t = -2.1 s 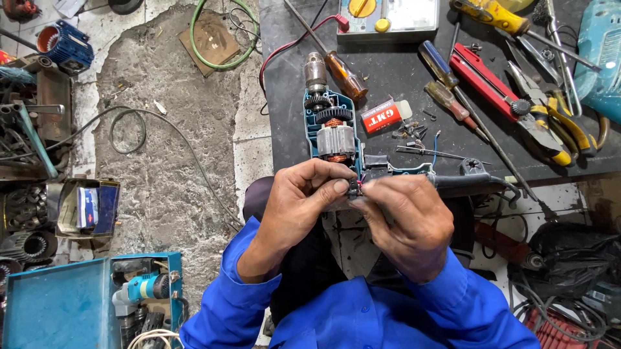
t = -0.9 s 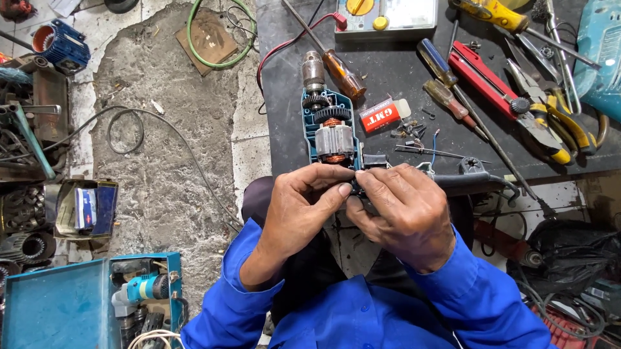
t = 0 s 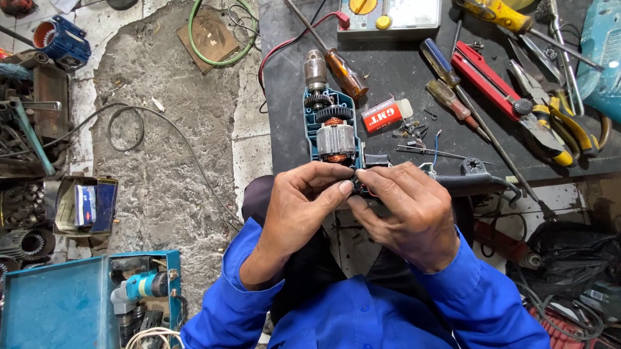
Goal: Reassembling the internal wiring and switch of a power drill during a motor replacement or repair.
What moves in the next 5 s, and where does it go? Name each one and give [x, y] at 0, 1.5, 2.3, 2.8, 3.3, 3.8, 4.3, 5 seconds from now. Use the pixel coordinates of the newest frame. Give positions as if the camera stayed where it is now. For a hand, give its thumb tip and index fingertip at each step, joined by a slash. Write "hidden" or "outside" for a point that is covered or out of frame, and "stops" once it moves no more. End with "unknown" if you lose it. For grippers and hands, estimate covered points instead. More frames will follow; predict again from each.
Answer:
small black carbon brush holder: [355, 184] [356, 165] stops
left hand: [351, 185]/[353, 171] [348, 166]/[353, 156] [346, 170]/[349, 161] [345, 164]/[341, 157] [342, 165]/[346, 156] stops
right hand: [351, 188]/[357, 176] [383, 174]/[364, 164] [374, 172]/[356, 157] [370, 165]/[358, 158] [373, 164]/[358, 151] [366, 169]/[358, 150] [363, 171]/[358, 157] [356, 177]/[355, 156]

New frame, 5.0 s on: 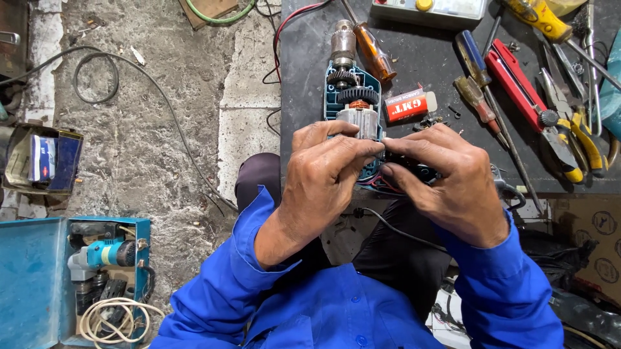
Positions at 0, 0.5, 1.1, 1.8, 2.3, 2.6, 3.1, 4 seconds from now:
small black carbon brush holder: [382, 153] [376, 153] [366, 158] stops
left hand: [371, 152]/[378, 148] [362, 151]/[375, 141] [361, 183]/[352, 162] [354, 181]/[349, 162] stops
right hand: [382, 168]/[386, 145] [380, 160]/[379, 147] [374, 167]/[371, 154] [365, 165]/[359, 156] [390, 167]/[367, 157] [397, 165]/[369, 160] [395, 160]/[369, 159] [389, 162]/[368, 161]

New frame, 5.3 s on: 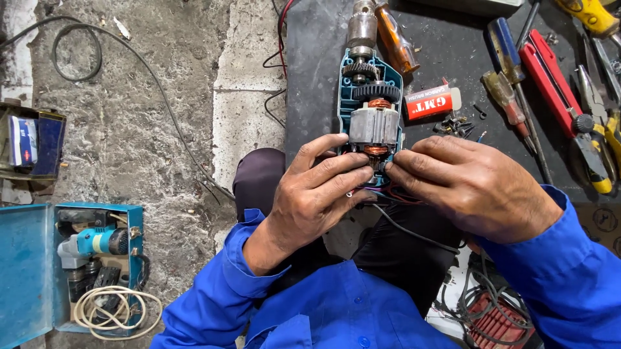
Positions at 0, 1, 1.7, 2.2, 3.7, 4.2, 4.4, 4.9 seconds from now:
left hand: [371, 193]/[369, 172] [384, 201]/[386, 174] [393, 190]/[391, 175] [393, 189]/[390, 176] [391, 187]/[392, 172] [395, 187]/[392, 171] [393, 190]/[390, 165] [380, 193]/[364, 160]
right hand: [412, 186]/[387, 166] [433, 211]/[432, 204] [427, 213]/[412, 202] [444, 210]/[432, 202] [421, 202]/[415, 198] [428, 213]/[414, 200] [427, 218]/[432, 204] [503, 154]/[509, 141]

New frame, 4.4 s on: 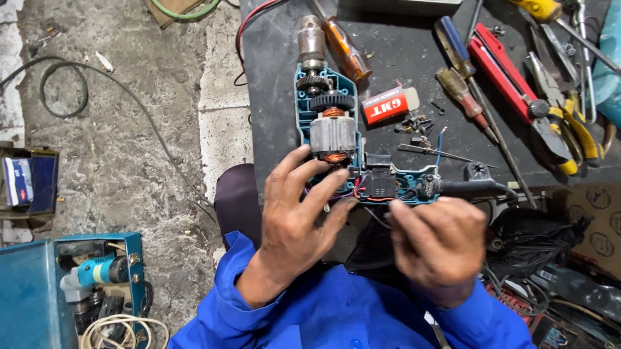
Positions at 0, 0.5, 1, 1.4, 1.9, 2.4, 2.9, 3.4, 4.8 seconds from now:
small black carbon brush holder: [411, 123] [411, 123] [411, 123] [411, 123] [414, 140] [462, 124] [486, 130] [497, 133] hidden
left hand: [353, 196]/[345, 172] [339, 201]/[319, 171] [333, 194]/[323, 172] [333, 193]/[323, 173] [327, 203]/[315, 172] [326, 201]/[314, 173] [329, 199]/[315, 173] [334, 203]/[310, 176] [308, 198]/[297, 182]
right hand: [393, 219]/[395, 205] [459, 149]/[463, 136] [456, 146]/[454, 136] [451, 146]/[448, 137] [418, 152]/[417, 132] [462, 131]/[460, 112] [482, 135]/[481, 126] [494, 141]/[507, 106] [400, 161]/[367, 145]

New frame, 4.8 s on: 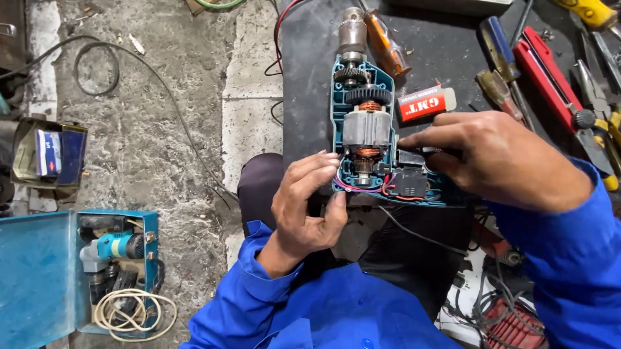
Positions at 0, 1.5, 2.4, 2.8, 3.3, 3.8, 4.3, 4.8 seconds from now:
small black carbon brush holder: hidden [349, 223] [307, 190] [311, 186] [321, 195] [324, 204] [328, 206] [334, 196]
left hand: [339, 191]/[331, 173] [355, 240]/[351, 214] [299, 194]/[309, 179] [301, 190]/[315, 172] [317, 197]/[323, 179] [319, 206]/[325, 190] [331, 215]/[325, 198] [334, 203]/[332, 184]
right hand: [432, 162]/[399, 143] [354, 237]/[350, 217] [345, 196]/[339, 188] [343, 202]/[347, 195] [333, 204]/[333, 202] [334, 215]/[335, 208] [343, 209]/[352, 196] [348, 207]/[353, 197]

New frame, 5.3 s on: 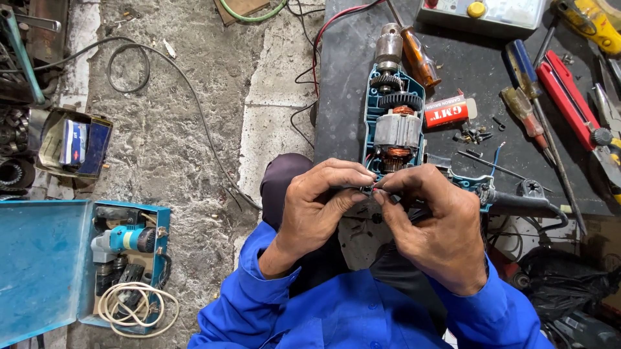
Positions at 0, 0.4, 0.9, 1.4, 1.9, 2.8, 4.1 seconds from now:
left hand: [367, 192]/[368, 181] [365, 193]/[363, 172] [361, 199]/[361, 177] [355, 190]/[361, 169] [357, 190]/[358, 173] [361, 198]/[362, 182] [358, 196]/[363, 189]
right hand: [379, 196]/[388, 188] [380, 193]/[379, 201] [376, 210]/[371, 213] [374, 192]/[369, 188] [377, 194]/[369, 195] [376, 195]/[371, 190] [373, 190]/[369, 192]

